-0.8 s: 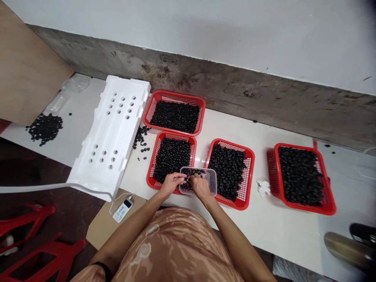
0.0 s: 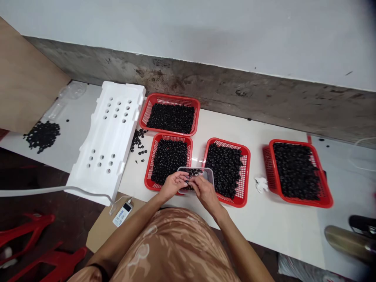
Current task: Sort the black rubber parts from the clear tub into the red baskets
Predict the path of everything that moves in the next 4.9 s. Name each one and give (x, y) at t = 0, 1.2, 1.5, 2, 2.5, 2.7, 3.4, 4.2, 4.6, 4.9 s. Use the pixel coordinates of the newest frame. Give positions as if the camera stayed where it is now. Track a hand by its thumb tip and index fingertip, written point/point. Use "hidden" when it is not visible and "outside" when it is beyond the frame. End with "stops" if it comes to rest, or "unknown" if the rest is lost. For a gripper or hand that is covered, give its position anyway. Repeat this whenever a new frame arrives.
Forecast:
left hand: (189, 185)/(189, 175) (182, 179)/(183, 178) (188, 181)/(189, 181) (190, 184)/(191, 186) (190, 182)/(191, 185) (190, 182)/(190, 185) (189, 182)/(191, 179) (189, 182)/(187, 173) (191, 181)/(192, 182) (190, 181)/(191, 184)

